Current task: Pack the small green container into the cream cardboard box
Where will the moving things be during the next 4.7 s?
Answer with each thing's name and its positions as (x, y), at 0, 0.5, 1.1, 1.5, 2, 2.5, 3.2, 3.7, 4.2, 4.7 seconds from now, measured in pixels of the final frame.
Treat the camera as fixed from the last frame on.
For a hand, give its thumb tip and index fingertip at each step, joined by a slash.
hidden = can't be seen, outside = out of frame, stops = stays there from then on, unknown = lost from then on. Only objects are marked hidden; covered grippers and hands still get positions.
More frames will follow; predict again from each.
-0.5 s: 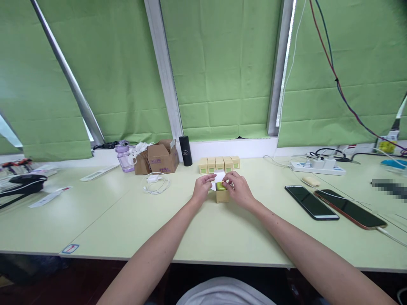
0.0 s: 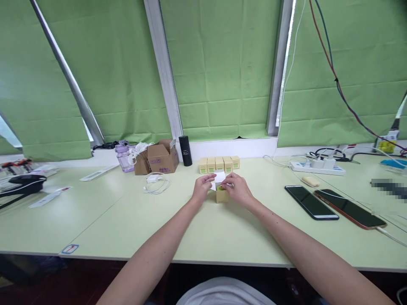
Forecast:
right hand: (224, 185)/(220, 187) (231, 178)/(224, 180) (233, 178)/(232, 173) (232, 180)/(233, 174) (231, 182)/(231, 175) (227, 182)/(229, 176) (225, 183)/(228, 177) (225, 184)/(227, 177) (226, 183)/(227, 176) (227, 181)/(226, 181)

